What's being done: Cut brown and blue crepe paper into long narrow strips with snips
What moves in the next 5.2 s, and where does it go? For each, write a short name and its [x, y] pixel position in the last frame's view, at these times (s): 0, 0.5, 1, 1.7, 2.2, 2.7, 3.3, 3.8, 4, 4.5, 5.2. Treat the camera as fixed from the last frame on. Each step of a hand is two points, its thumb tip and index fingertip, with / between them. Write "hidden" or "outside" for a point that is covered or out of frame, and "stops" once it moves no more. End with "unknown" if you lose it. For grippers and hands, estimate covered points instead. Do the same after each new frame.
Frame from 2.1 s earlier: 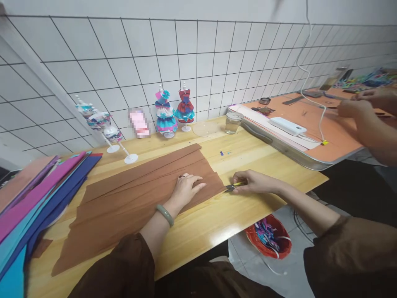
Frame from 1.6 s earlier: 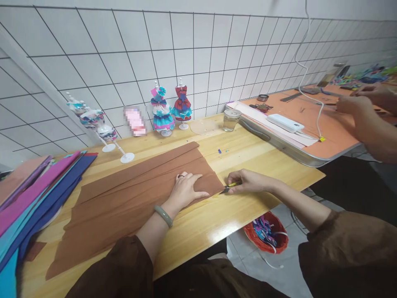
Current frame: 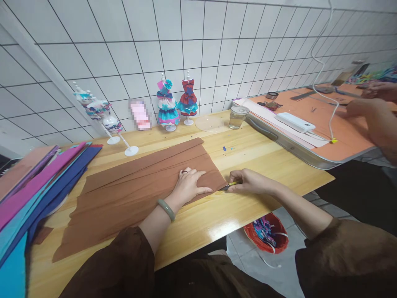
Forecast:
yellow and black craft knife: [233, 185] [231, 186] [231, 188] [228, 189] [224, 188] [223, 188] [221, 191] [220, 193] [217, 195] [215, 195] [212, 198]
left hand: [213, 191]/[207, 173] [213, 192]/[207, 173] [213, 192]/[207, 173] [211, 188]/[206, 174] [212, 189]/[206, 173] [210, 188]/[206, 174] [210, 187]/[206, 174] [210, 187]/[206, 174] [210, 187]/[206, 174] [209, 188]/[206, 175] [186, 203]/[192, 193]
right hand: [230, 191]/[233, 187] [228, 193]/[230, 188] [227, 193]/[231, 190] [224, 194]/[228, 191] [218, 195]/[222, 190] [217, 197]/[219, 191] [214, 198]/[217, 193] [212, 200]/[217, 196] [211, 203]/[215, 196] [207, 203]/[213, 198] [206, 205]/[210, 199]

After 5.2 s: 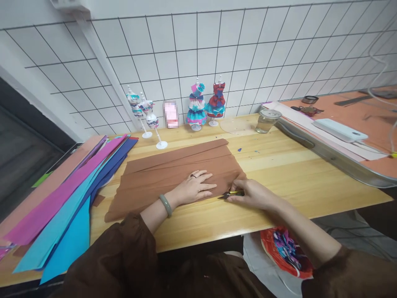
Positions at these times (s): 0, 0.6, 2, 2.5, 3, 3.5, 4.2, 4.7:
yellow and black craft knife: [236, 194] [234, 192] [225, 195] [225, 196] [222, 197] [217, 197] [215, 197] [212, 197]
left hand: [211, 195]/[216, 187] [211, 194]/[216, 188] [210, 193]/[217, 187] [210, 193]/[217, 187] [211, 193]/[216, 187] [210, 194]/[215, 188] [196, 197]/[203, 189] [196, 197]/[203, 189]
right hand: [230, 199]/[233, 196] [228, 198]/[232, 193] [219, 202]/[223, 197] [219, 202]/[224, 197] [216, 202]/[221, 199] [210, 203]/[214, 198] [209, 203]/[215, 198] [206, 202]/[212, 199]

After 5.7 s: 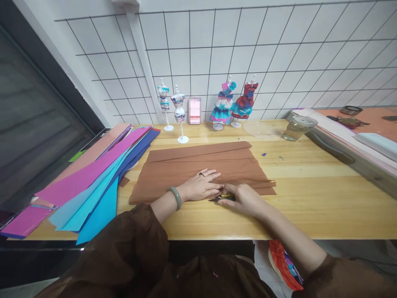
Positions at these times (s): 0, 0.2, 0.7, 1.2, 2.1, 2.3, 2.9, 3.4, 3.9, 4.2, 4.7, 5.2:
yellow and black craft knife: [227, 197] [227, 197] [224, 198] [225, 198] [228, 193] [224, 194] [221, 193] [218, 193] [215, 194] [213, 194] [218, 195] [211, 194]
left hand: [218, 193]/[224, 188] [218, 193]/[224, 187] [218, 193]/[224, 188] [208, 191]/[216, 188] [207, 185]/[214, 180] [207, 186]/[214, 181] [208, 188]/[214, 181] [208, 188]/[215, 180] [208, 187]/[215, 179] [208, 187]/[214, 180] [199, 188]/[206, 182] [191, 193]/[199, 186]
right hand: [220, 201]/[223, 197] [221, 201]/[225, 199] [217, 202]/[220, 198] [218, 201]/[223, 199] [221, 196]/[225, 193] [217, 197]/[221, 192] [214, 197]/[219, 193] [211, 197]/[215, 194] [208, 197]/[212, 195] [206, 198]/[211, 194] [211, 198]/[216, 195] [204, 199]/[209, 194]

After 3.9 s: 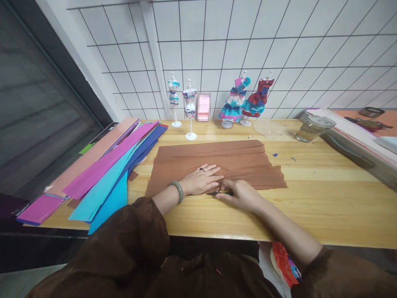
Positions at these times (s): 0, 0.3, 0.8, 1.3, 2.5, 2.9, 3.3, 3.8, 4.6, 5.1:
yellow and black craft knife: [225, 192] [223, 192] [228, 194] [221, 193] [215, 194] [212, 193] [210, 195] [209, 194] [203, 195] [202, 194]
left hand: [218, 185]/[224, 178] [218, 186]/[224, 178] [210, 186]/[216, 180] [201, 190]/[209, 183] unknown
right hand: [218, 195]/[222, 193] [216, 196]/[221, 192] [222, 197]/[226, 193] [214, 197]/[219, 192] [209, 198]/[215, 194] [206, 197]/[213, 194] [204, 198]/[210, 194] [202, 198]/[207, 193] [196, 198]/[202, 193] [195, 197]/[202, 194]

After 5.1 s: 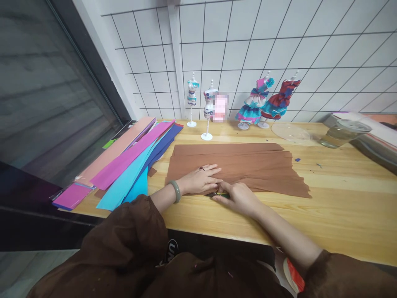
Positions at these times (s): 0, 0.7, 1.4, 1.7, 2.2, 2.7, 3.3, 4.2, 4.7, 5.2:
yellow and black craft knife: [221, 194] [217, 194] [212, 194] [211, 195] [207, 195] [202, 195] [204, 195] [192, 195] [191, 195] [186, 197]
left hand: [216, 186]/[222, 182] [202, 187]/[210, 180] unknown
right hand: [215, 197]/[220, 194] [211, 197]/[216, 193] [206, 197]/[212, 193] [206, 197]/[213, 193] [202, 197]/[208, 194] [197, 197]/[204, 194] [200, 197]/[206, 193] [190, 198]/[197, 194] [188, 198]/[197, 194] [184, 199]/[192, 195]

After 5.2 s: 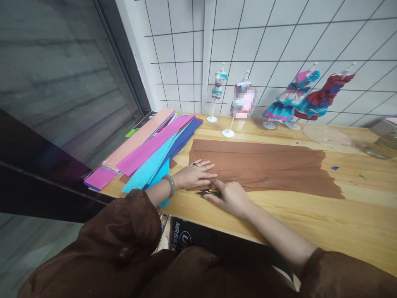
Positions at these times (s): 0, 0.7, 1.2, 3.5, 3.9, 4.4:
brown crepe paper sheet: [254, 166] [254, 165] [254, 165] [255, 165] [254, 165] [264, 167]
yellow and black craft knife: [214, 193] [211, 191] [213, 193] outside stops
left hand: [210, 184]/[217, 177] [209, 183]/[217, 177] [209, 184]/[216, 177] [213, 184]/[213, 177] [214, 182]/[215, 170] [215, 174]/[211, 173]
right hand: [207, 194]/[214, 191] [205, 193]/[213, 191] [207, 195]/[215, 191] [329, 182]/[320, 178] [300, 175]/[292, 175] [328, 183]/[316, 179]

